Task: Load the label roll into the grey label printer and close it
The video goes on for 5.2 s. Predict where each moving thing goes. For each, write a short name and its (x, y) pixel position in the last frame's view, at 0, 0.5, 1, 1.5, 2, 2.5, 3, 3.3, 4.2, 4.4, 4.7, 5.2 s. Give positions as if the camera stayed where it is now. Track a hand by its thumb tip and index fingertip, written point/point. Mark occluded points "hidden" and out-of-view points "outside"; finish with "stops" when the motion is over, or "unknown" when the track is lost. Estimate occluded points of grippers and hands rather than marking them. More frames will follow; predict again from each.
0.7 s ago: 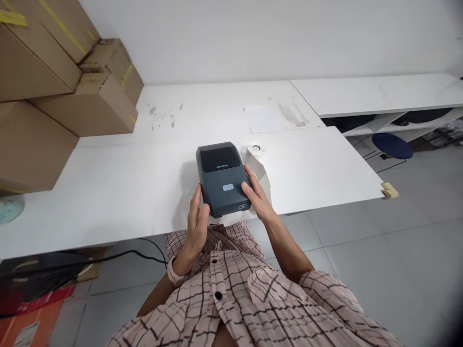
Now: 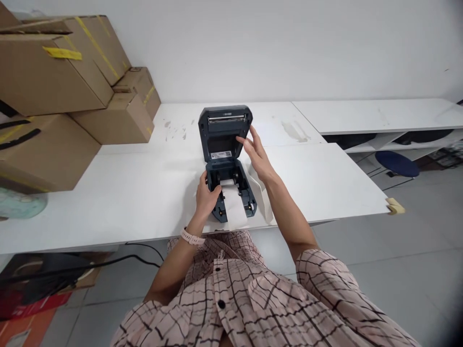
small white label roll: (228, 184) (226, 184) (249, 179) (281, 175) (276, 175) stops
large white label roll: (260, 163) (260, 163) (260, 163) (260, 163) (260, 163) (264, 151) (227, 180) stops
left hand: (219, 185)/(208, 170) (213, 190)/(208, 168) (213, 189)/(208, 169) (213, 188)/(210, 170) (214, 188)/(206, 167) (213, 190)/(203, 168) (214, 191)/(205, 168) (215, 188)/(208, 168) (216, 182)/(207, 169) (218, 190)/(208, 178) (228, 210)/(210, 194) (212, 206)/(202, 193)
right hand: (244, 141)/(248, 124) (229, 176)/(222, 178) (253, 187)/(240, 173) (280, 180)/(280, 172) (274, 171)/(270, 154) (257, 150)/(253, 141) (219, 190)/(214, 175) (228, 206)/(221, 193) (229, 212)/(223, 200) (229, 214)/(221, 204) (255, 140)/(252, 127) (263, 144)/(245, 140)

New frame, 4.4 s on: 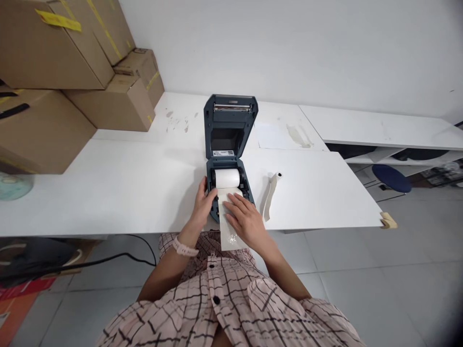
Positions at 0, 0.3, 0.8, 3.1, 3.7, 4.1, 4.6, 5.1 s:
grey label printer: (228, 172) (228, 173) (234, 181) (230, 186) (233, 181) (228, 175) stops
large white label roll: (227, 178) (228, 179) (228, 179) (228, 179) (228, 179) (228, 179) (226, 178) (242, 174)
left hand: (218, 189)/(208, 176) (227, 211)/(208, 193) (211, 206)/(200, 190) (220, 218)/(206, 193) (206, 187)/(204, 169) (213, 187)/(207, 172) (211, 187)/(209, 173) (209, 186)/(211, 172)
right hand: (227, 215)/(220, 204) (263, 142)/(260, 127) (273, 148)/(252, 141) (244, 195)/(250, 175) (268, 177)/(263, 153) (239, 125)/(255, 103) (225, 188)/(216, 170) (245, 192)/(231, 157)

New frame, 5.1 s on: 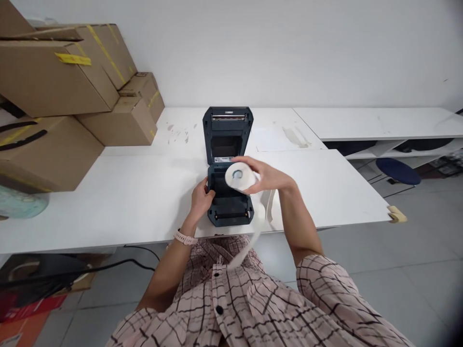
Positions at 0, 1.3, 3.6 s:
small white label roll: hidden (254, 180) (227, 191)
large white label roll: (240, 176) (257, 165) (257, 165)
left hand: (211, 191)/(213, 177) (211, 191)/(210, 176) (220, 187)/(203, 174)
right hand: (244, 194)/(229, 161) (254, 191)/(242, 175) (243, 225)/(221, 214)

